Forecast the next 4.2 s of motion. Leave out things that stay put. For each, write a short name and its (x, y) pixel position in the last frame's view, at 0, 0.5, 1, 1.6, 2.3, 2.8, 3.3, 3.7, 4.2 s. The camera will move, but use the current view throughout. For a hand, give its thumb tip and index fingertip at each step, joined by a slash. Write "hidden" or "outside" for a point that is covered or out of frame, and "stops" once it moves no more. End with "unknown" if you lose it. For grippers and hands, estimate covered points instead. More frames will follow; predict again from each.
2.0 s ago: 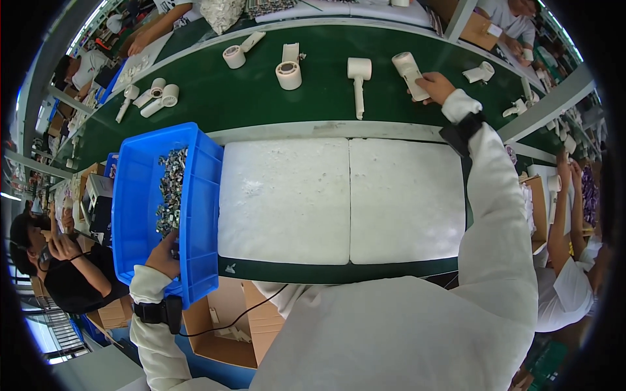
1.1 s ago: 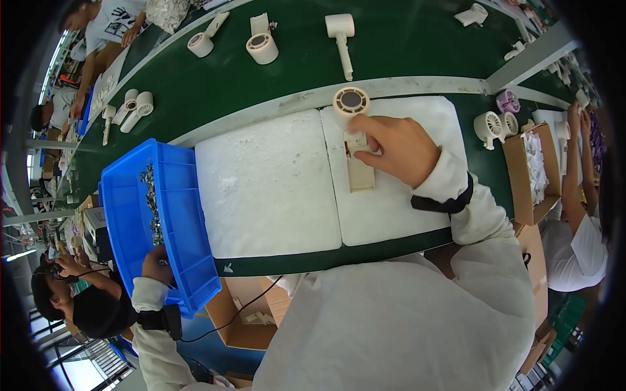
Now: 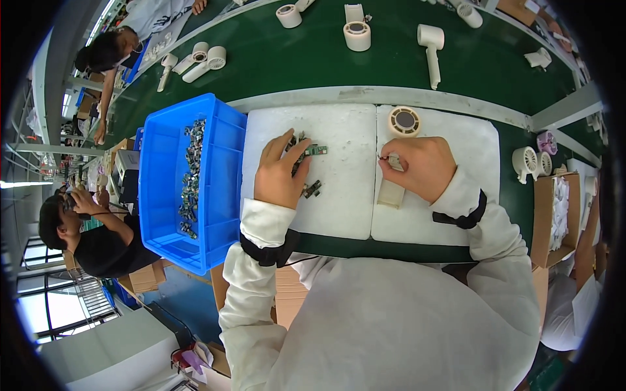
white handheld fan housing: (398, 150) (397, 152) (397, 153) (395, 154) (394, 166) (386, 157) stops
small green circuit board: (316, 151) (345, 162) (370, 156) (373, 156) (375, 172) (362, 163) (369, 164) (371, 167) (367, 162)
left hand: (304, 162)/(308, 142) (343, 172)/(344, 155) (370, 170)/(366, 150) (371, 173)/(368, 155) (371, 188)/(374, 169) (366, 180)/(365, 160) stops
right hand: (387, 164)/(390, 160) (389, 164)/(387, 157) (387, 166)/(384, 158) (386, 165)/(384, 157) (390, 177)/(387, 167) stops

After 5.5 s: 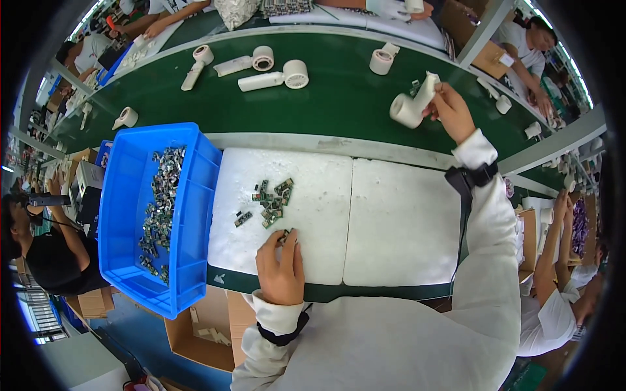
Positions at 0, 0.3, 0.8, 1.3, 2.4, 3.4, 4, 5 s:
white handheld fan housing: (415, 105) (378, 79) (473, 114) stops
white handheld fan housing: (383, 59) (383, 59) (388, 56) (359, 218) (372, 216) (377, 216) (380, 227) (371, 219)
small green circuit board: (415, 87) (411, 89) (402, 93) (390, 99) stops
small green circuit board: hidden hidden hidden (305, 242) (348, 220) (347, 222) (359, 227) (347, 227)
left hand: (295, 247)/(294, 231) (294, 245)/(293, 230) (307, 252)/(311, 239) (297, 250)/(303, 232) (356, 225)/(351, 208) (345, 233)/(346, 211) (346, 236)/(353, 219) (339, 234)/(341, 218)
right hand: (428, 97)/(421, 93) (390, 72)/(389, 61) (379, 65)/(387, 52) (396, 208)/(379, 210) (364, 227)/(364, 221) (367, 228)/(363, 221) (368, 233)/(367, 225) (364, 233)/(360, 225)

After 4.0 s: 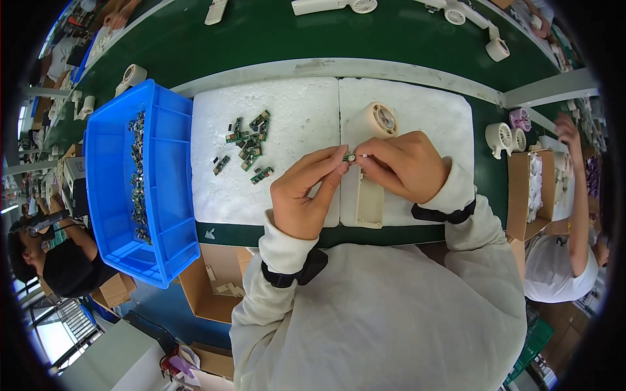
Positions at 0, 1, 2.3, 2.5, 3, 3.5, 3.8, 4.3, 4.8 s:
white handheld fan housing: (374, 156) (361, 147) (302, 94) outside outside stops
white handheld fan housing: (338, 5) (338, 5) (338, 5) (365, 6) (392, 10) (355, 130) (349, 138) stops
small green circuit board: (349, 157) (336, 160) (302, 70) outside (283, 8) (283, 8) (283, 8) hidden hidden
small green circuit board: (261, 175) (261, 175) (261, 175) (261, 175) (285, 185) (315, 198) (328, 199) (337, 202) (306, 170)
left hand: (339, 171)/(344, 150) (331, 168)/(332, 149) (283, 182)/(282, 161) (275, 187)/(275, 169) (275, 184)/(274, 170) (323, 198)/(323, 180) (336, 199)/(340, 185) (345, 203)/(348, 189) (322, 180)/(318, 160)
right hand: (364, 164)/(361, 155) (359, 165)/(353, 156) (364, 62)/(354, 63) outside (401, 13)/(387, 1) (362, 187)/(343, 180) (351, 164)/(337, 151) (336, 153)/(336, 142) (342, 155)/(339, 148)

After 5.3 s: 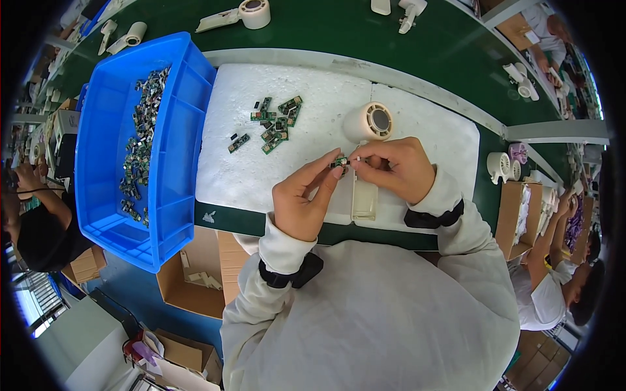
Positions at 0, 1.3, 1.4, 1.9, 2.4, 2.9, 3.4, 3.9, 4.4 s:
white handheld fan housing: (367, 154) (373, 155) (370, 157) (367, 160) (376, 156) (393, 105) outside stops
white handheld fan housing: (239, 16) (239, 16) (239, 16) (239, 16) (239, 16) (239, 16) (239, 16) (329, 69) (349, 143)
small green circuit board: (339, 161) (339, 166) (337, 164) (340, 163) (352, 163) (379, 90) hidden hidden hidden
small green circuit board: (239, 143) (239, 143) (239, 143) (239, 143) (239, 143) (239, 143) (255, 148) (249, 160) (346, 194)
left hand: (336, 174)/(336, 153) (337, 180)/(337, 158) (335, 179)/(334, 157) (335, 176)/(333, 157) (339, 181)/(344, 158) (286, 165)/(278, 135) (252, 158)/(248, 141) (253, 166)/(251, 150) (327, 199)/(342, 184)
right hand: (359, 170)/(355, 162) (360, 174)/(360, 163) (360, 170)/(360, 158) (358, 170)/(352, 158) (359, 175)/(356, 164) (405, 97)/(395, 96) (368, 9)/outside (373, 74)/(360, 43) (355, 166)/(337, 153)

